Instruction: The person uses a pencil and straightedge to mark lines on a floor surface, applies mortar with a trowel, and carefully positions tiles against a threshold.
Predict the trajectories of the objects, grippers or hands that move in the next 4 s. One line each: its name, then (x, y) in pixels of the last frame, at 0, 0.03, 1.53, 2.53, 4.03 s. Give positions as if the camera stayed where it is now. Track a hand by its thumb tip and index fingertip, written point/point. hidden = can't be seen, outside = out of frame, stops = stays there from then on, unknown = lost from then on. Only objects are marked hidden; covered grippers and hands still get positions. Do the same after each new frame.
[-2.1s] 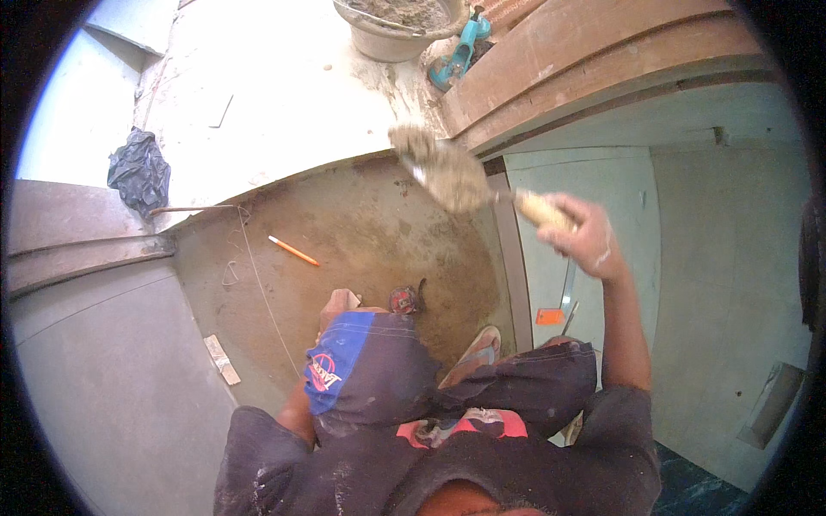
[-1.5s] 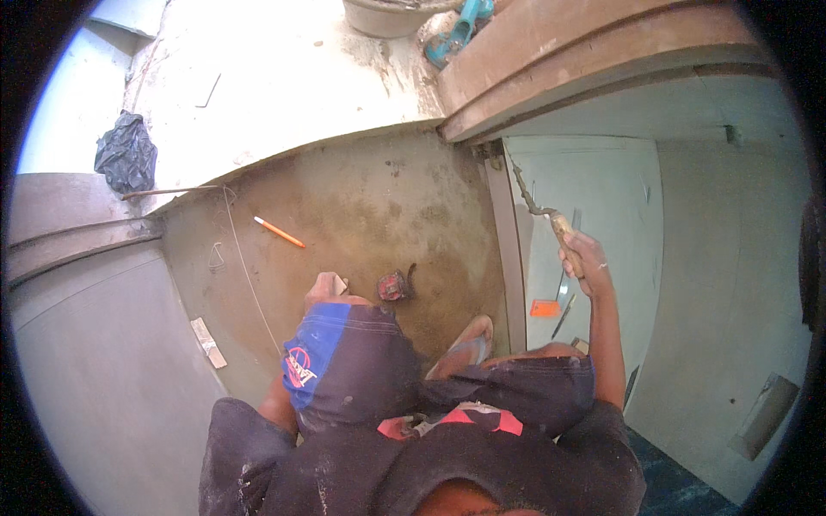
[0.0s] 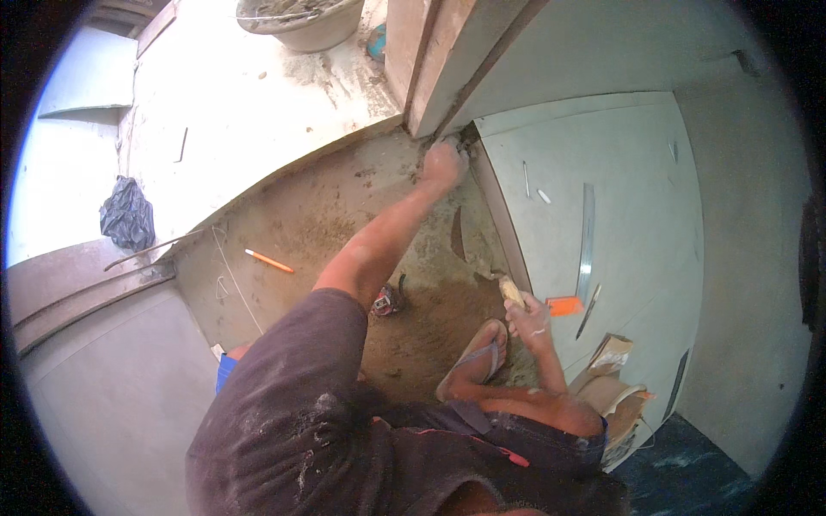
left hand: (461, 158)/(453, 148) (461, 158)/(454, 149) (474, 142)/(471, 127) stops

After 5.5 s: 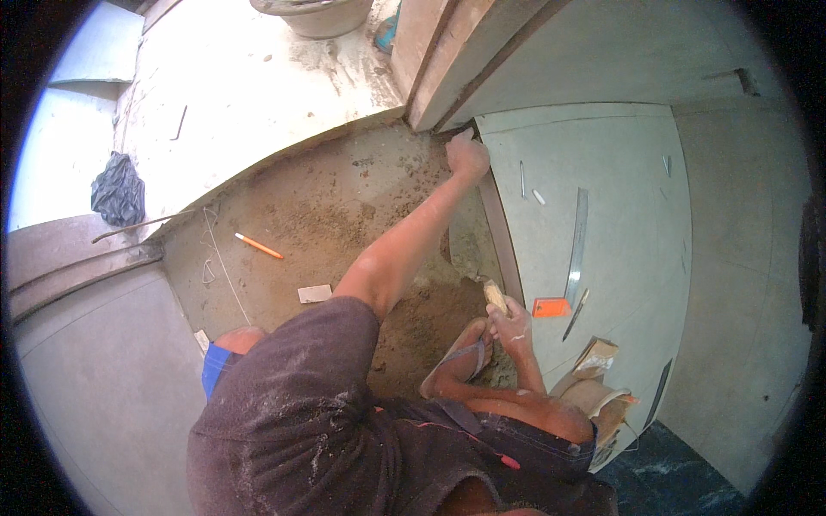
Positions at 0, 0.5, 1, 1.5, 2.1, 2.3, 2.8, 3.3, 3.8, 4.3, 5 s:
left hand: (478, 143)/(475, 135) (465, 144)/(463, 134) (473, 148)/(474, 141) (474, 144)/(469, 132) (471, 142)/(470, 129) (473, 143)/(472, 131) (467, 151)/(469, 138) (471, 150)/(471, 138) (473, 143)/(474, 136) (450, 143)/(450, 135) (456, 153)/(452, 137)

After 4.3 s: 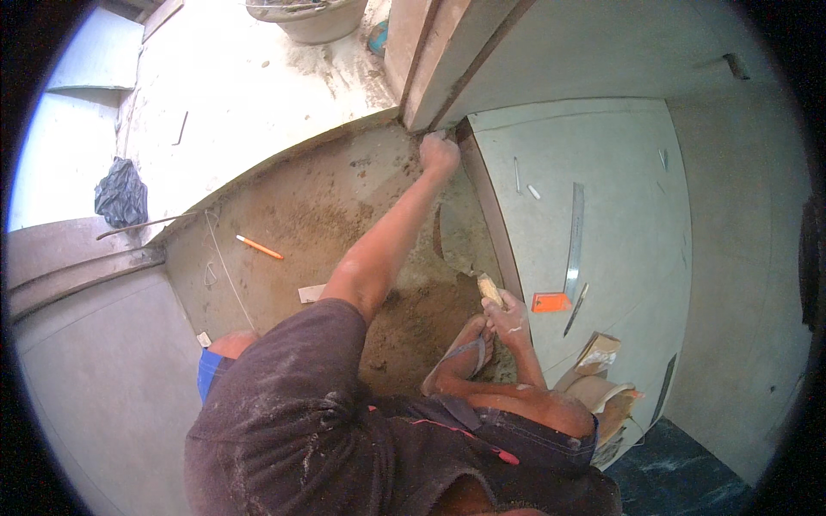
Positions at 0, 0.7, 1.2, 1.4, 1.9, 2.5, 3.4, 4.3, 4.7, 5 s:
left hand: (446, 143)/(445, 135) (451, 152)/(447, 137) (453, 149)/(449, 143) (453, 149)/(451, 144) (461, 136)/(454, 132) (464, 127)/(460, 126) (466, 135)/(467, 123) (469, 140)/(459, 121) (474, 139)/(457, 119) (469, 133)/(456, 119)

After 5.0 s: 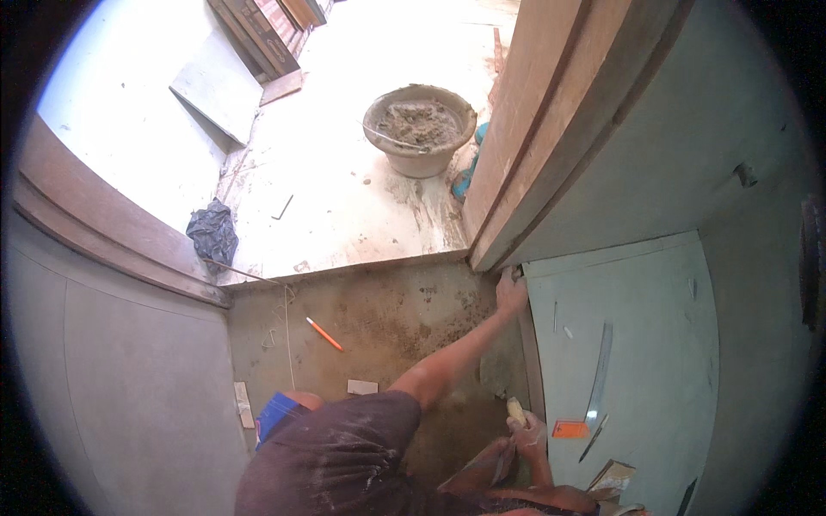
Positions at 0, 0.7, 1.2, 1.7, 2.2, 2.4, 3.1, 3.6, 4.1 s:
red and black tape measure: hidden hidden hidden (416, 396) (416, 396) (416, 396) (417, 393) (566, 328) (578, 345)
small rectangular tile piece: (363, 387) (363, 387) (363, 387) (363, 387) (363, 387) (363, 387) (363, 387) (373, 389) (392, 345)
left hand: (520, 278)/(511, 264) (535, 275)/(516, 267) (541, 274)/(516, 278) (506, 306)/(500, 288) (376, 400)/(373, 394) (330, 440)/(328, 444) (330, 420)/(325, 411) (368, 396)/(367, 385) (394, 355)/(384, 346)
right hand: (512, 420)/(516, 419) (508, 419)/(517, 416) (508, 421)/(516, 416) (504, 427)/(515, 420) (517, 404)/(526, 411) (519, 398)/(526, 396) (419, 406)/(418, 386) (563, 334)/(578, 319) (577, 345)/(594, 329)

